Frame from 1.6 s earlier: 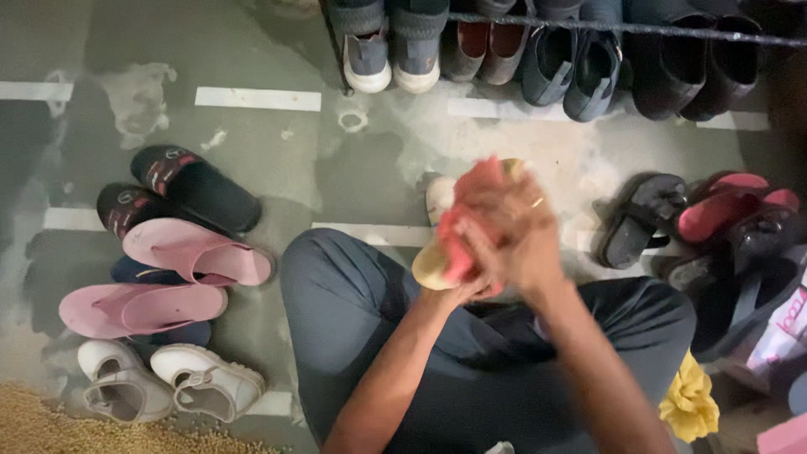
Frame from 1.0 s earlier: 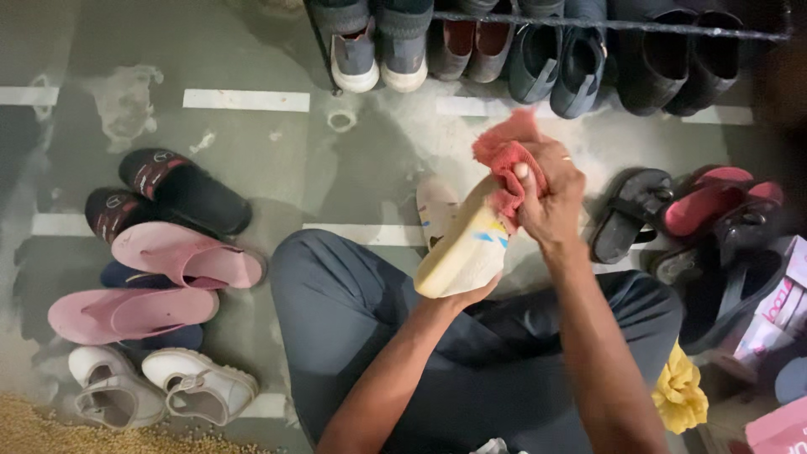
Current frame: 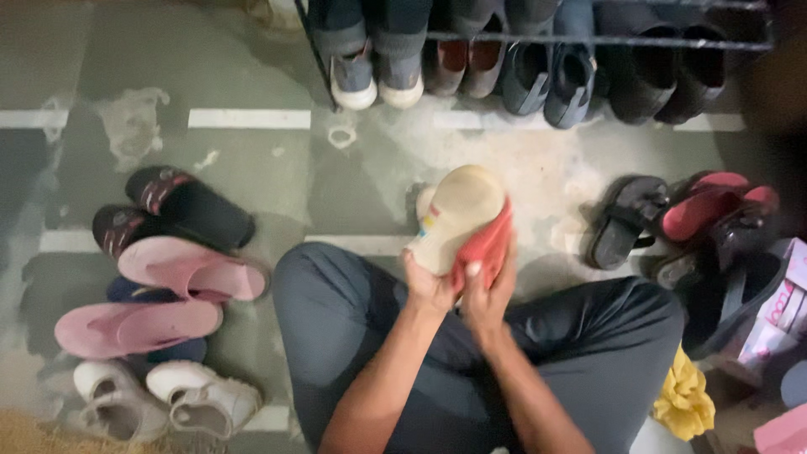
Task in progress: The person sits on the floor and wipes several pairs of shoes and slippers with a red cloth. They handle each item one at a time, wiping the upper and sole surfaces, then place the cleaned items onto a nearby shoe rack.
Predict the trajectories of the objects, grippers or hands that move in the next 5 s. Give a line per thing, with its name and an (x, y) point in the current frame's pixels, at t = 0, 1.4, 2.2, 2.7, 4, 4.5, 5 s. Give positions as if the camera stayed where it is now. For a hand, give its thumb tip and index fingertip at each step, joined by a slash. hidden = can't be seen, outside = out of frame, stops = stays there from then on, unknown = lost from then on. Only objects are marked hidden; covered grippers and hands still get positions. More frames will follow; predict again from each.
red cloth: (487, 248) (482, 244) (482, 178) (485, 184) (456, 255) (446, 240) (518, 249)
cream slip-on shoe with colored stripes: (456, 221) (443, 210) (463, 226) (463, 226) (465, 202) (474, 203) (462, 245)
left hand: (422, 232)/(451, 205) (414, 220)/(433, 197) (441, 218)/(472, 201) (443, 221)/(470, 200) (431, 218)/(463, 199) (485, 261)/(490, 224) (477, 266)/(483, 263)
right hand: (475, 256)/(510, 218) (482, 257)/(478, 215) (487, 182)/(488, 155) (487, 202)/(487, 172) (457, 257)/(459, 235) (453, 250)/(444, 223) (493, 254)/(512, 211)

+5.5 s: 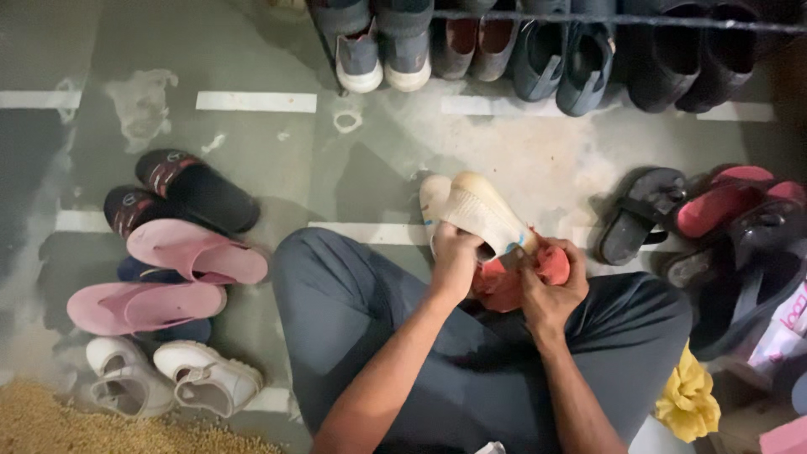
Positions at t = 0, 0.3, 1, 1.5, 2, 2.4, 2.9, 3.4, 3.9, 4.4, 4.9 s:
red cloth: (520, 275) (508, 273) (499, 266) (509, 295) (527, 240) (504, 253) (484, 266) (510, 251) (498, 253) stops
cream slip-on shoe with colored stripes: (485, 217) (475, 217) (478, 231) (477, 245) (482, 214) (479, 226) (478, 212) (481, 188) (403, 82) outside hidden
left hand: (482, 227)/(485, 218) (452, 200)/(471, 196) (487, 229)/(486, 258) (505, 294)/(495, 292) (475, 273)/(472, 240) (472, 286)/(474, 263) (466, 261)/(460, 236) (468, 257)/(470, 259) (405, 168)/(406, 168) outside unknown
right hand: (523, 254)/(550, 244) (501, 266)/(523, 247) (487, 221)/(495, 210) (497, 222)/(503, 220) (485, 251)/(503, 211) (513, 212)/(517, 185) (487, 260)/(478, 246) (537, 211)/(548, 187) (531, 211)/(542, 187) (528, 209)/(536, 186) (520, 205)/(529, 183)

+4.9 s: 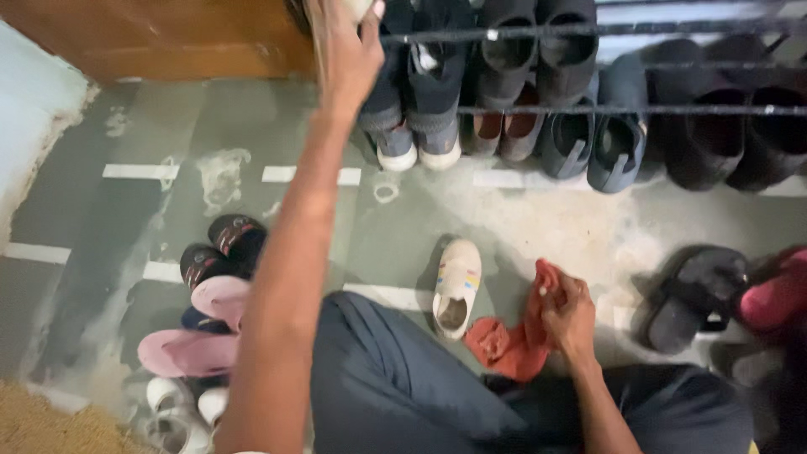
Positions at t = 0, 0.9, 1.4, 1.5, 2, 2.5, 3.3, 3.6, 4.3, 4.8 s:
red cloth: (520, 337) (514, 328) (550, 312) (543, 326) (580, 309) (533, 300) (525, 302) (577, 290) (537, 285) (539, 285)
cream slip-on shoe with colored stripes: (456, 288) (460, 260) (503, 280) (502, 288) (514, 298) (506, 311) (501, 310) (531, 316) (524, 324) (512, 323)
right hand: (546, 287)/(557, 264) (535, 282)/(547, 271) (550, 300)/(582, 262) (543, 307)/(565, 272) (589, 292)/(629, 280) (535, 318)/(539, 304) (520, 322)/(536, 305) (567, 302)/(579, 287) (540, 316)/(522, 300) (543, 294)/(547, 280)

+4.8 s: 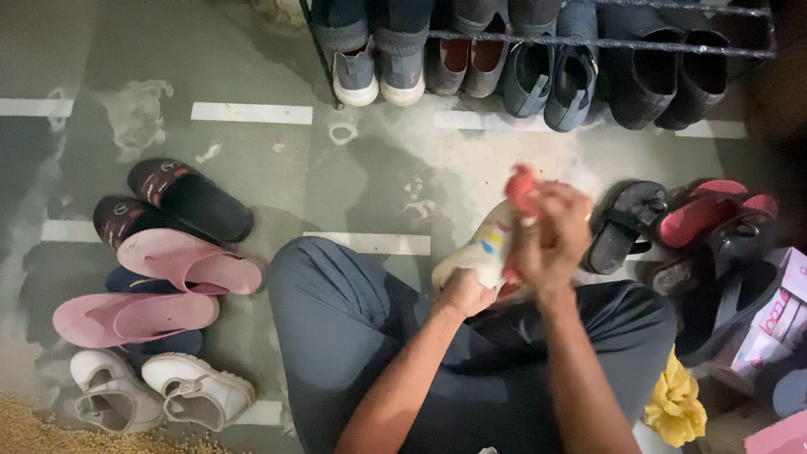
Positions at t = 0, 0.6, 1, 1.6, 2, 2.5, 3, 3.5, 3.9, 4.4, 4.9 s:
red cloth: (522, 199) (493, 196) (459, 253) (476, 284) (491, 206) (508, 262) (546, 274) (539, 274) (543, 269) (540, 263) (532, 270)
cream slip-on shoe with colored stripes: (482, 252) (471, 237) (474, 211) (440, 220) (430, 248) (461, 261) (465, 189) (442, 189) (464, 146) outside outside
left hand: (490, 254)/(509, 237) (453, 230)/(480, 207) (436, 236)/(482, 218) (417, 226)/(438, 208) (441, 227)/(462, 214) (438, 220)/(467, 214) (420, 209)/(431, 194) (454, 238)/(438, 214) (449, 204)/(432, 195) outside outside
right hand: (525, 208)/(531, 192) (494, 206)/(497, 178) (458, 274)/(450, 254) (468, 297)/(490, 268) (502, 202)/(482, 175) (520, 229)/(500, 214) (609, 245)/(594, 223) (603, 245)/(588, 226) (600, 238)/(587, 219) (599, 233)/(585, 212) (588, 233)/(573, 216)

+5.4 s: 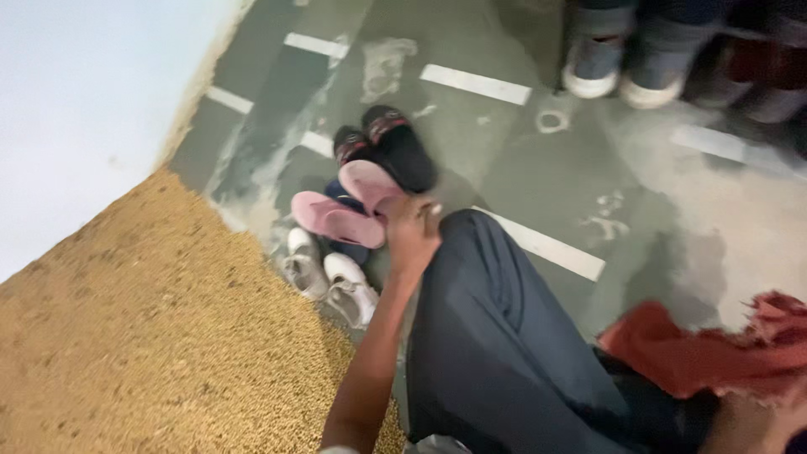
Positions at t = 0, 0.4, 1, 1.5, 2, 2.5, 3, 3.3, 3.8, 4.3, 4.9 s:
red cloth: (706, 353) (696, 355) (716, 360) (742, 366) (679, 319) (655, 326) (695, 330) (717, 332) (667, 337) (718, 340) (669, 333)
pink flip-flop: (372, 188) (372, 188) (422, 140) (650, 263) (642, 267) (644, 269) (632, 271) (643, 269) (653, 268) (682, 280) (678, 281)
pink flip-flop: (337, 219) (325, 204) (357, 72) (660, 194) (642, 211) stops
left hand: (437, 212)/(432, 204) (374, 197)/(331, 199) (409, 143)/(384, 146) (629, 245)/(643, 206) (618, 243)/(641, 253) (646, 246)/(668, 244) (660, 262)/(669, 262) (601, 310)/(588, 252) (614, 304)/(608, 255) (641, 313)/(635, 264) (625, 316)/(628, 285)
right hand: (779, 351)/(763, 325) (751, 342)/(749, 324) (802, 359)/(794, 335) outside (718, 285)/(748, 274) (687, 299)/(686, 272) (689, 262)/(681, 240) (706, 259)/(703, 238) (674, 302)/(671, 279) (724, 319)/(743, 311) (637, 308)/(643, 298)

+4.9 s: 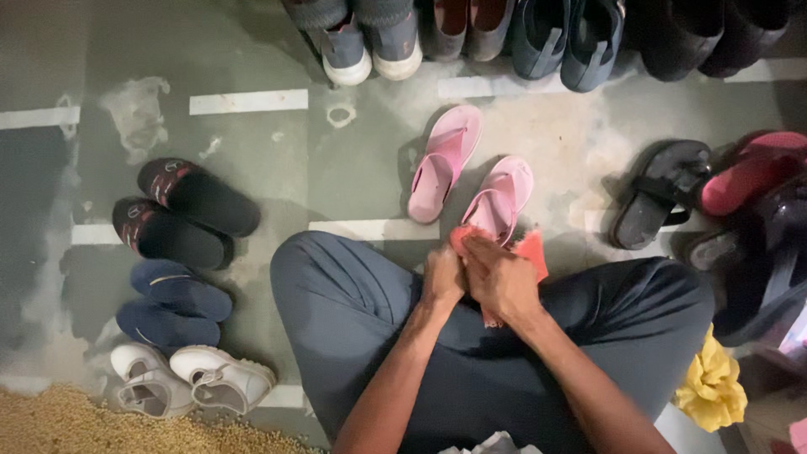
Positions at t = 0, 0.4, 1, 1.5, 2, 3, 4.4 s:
red cloth: (504, 256) (491, 245) (537, 232) (520, 244) (535, 203) (468, 239) (522, 256)
pink flip-flop: (497, 206) (493, 203) (505, 200) (515, 187) (503, 198) (494, 184) (497, 157)
left hand: (477, 256)/(466, 229) (478, 258)/(451, 215) (483, 242)/(466, 231) (482, 244)/(468, 226) (483, 236)/(467, 228) (472, 236)/(475, 239) (478, 208)/(480, 202)
right hand: (474, 250)/(475, 238) (488, 247)/(488, 235) (545, 204)/(545, 206) (491, 228)/(474, 206) (534, 162)/(545, 140) (465, 271)/(447, 262) (529, 236)/(530, 225)

